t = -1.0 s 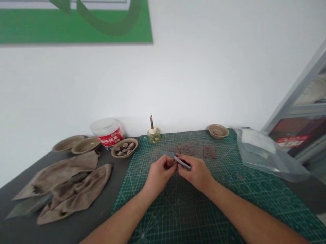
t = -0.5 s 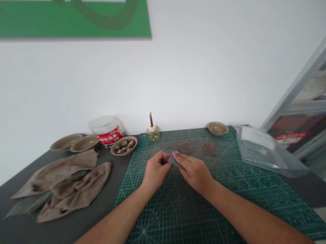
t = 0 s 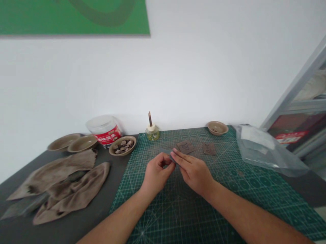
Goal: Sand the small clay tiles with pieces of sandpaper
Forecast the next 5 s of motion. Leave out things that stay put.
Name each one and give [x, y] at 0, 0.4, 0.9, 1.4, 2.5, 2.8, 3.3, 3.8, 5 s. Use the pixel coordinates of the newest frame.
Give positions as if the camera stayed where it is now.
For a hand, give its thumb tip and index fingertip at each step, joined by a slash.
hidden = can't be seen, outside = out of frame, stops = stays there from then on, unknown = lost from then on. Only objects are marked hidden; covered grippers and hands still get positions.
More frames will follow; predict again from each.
grey sandpaper pad: [173, 159] [175, 157] [176, 156] [174, 156] [173, 154] [173, 156] [173, 158] [173, 157] [187, 160]
right hand: [181, 165]/[170, 154] [180, 166]/[173, 153] [182, 164]/[175, 152] [180, 167]/[172, 153] [180, 168]/[170, 157] [181, 167]/[171, 155] [182, 167]/[172, 155] [181, 169]/[172, 155] [185, 157]/[189, 159]

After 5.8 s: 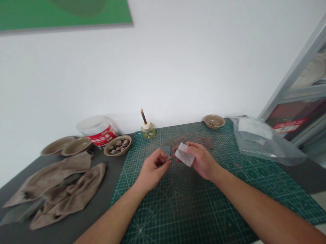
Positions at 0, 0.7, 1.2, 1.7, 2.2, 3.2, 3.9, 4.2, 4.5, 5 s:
grey sandpaper pad: [185, 155] [180, 154] [177, 154] [177, 155] [177, 154] [184, 149] [175, 152] [176, 153] [177, 155] [177, 155]
left hand: [172, 162]/[167, 162] [172, 162]/[168, 163] [173, 161]/[170, 161] [172, 163]/[170, 164] [173, 164]/[171, 168] [175, 163]/[172, 166] [174, 160]/[170, 157] [172, 159]/[172, 159] [172, 162]/[171, 162] [173, 163]/[172, 166]
right hand: [184, 150]/[188, 153] [178, 156]/[179, 149] [176, 157]/[176, 156] [175, 157]/[176, 158] [176, 156]/[177, 157] [181, 146]/[183, 151] [176, 156]/[173, 154] [177, 153]/[173, 156] [176, 155]/[173, 157] [175, 156]/[175, 162]

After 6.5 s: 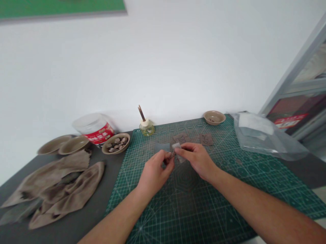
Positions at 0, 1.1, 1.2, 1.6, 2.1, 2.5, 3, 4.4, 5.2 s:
left hand: [172, 160]/[171, 163] [174, 161]/[173, 164] [174, 160]/[172, 164] [174, 160]/[172, 164] [173, 161]/[171, 164] [174, 161]/[172, 166] [171, 160]/[169, 163] [170, 157]/[168, 155] [171, 159]/[170, 156]
right hand: [177, 150]/[175, 153] [175, 154]/[175, 160] [175, 154]/[175, 160] [174, 153]/[175, 160] [174, 153]/[175, 160] [174, 154]/[175, 160] [179, 147]/[177, 153] [173, 157]/[178, 150] [174, 160]/[180, 156]

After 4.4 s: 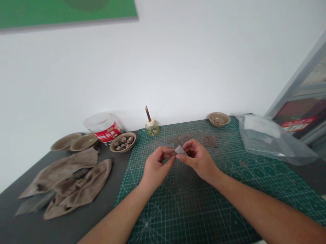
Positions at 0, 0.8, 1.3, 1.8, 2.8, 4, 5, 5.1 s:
grey sandpaper pad: [180, 150] [182, 154] [185, 152] [185, 150] [186, 153] [184, 158] [181, 160] [181, 160]
right hand: [178, 157]/[183, 150] [179, 160]/[186, 157] [182, 157]/[183, 157] [184, 154]/[180, 149] [183, 156]/[177, 150] [183, 160]/[174, 151] stops

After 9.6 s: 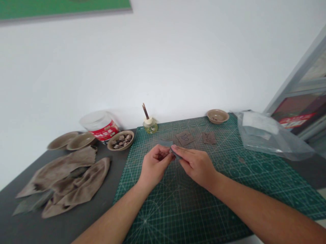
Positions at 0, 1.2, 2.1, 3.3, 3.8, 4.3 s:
grey sandpaper pad: [176, 154] [175, 168] [176, 175] stops
small brown clay piece: hidden [162, 145] [175, 157] [173, 168] stops
left hand: [174, 154]/[170, 156] [165, 146]/[163, 144] [174, 158]/[171, 156] [170, 172]/[174, 169] stops
right hand: [181, 158]/[171, 148] [175, 168]/[173, 157] [178, 163]/[177, 157] [179, 179]/[177, 174] [178, 178]/[177, 176] [180, 180]/[178, 178]

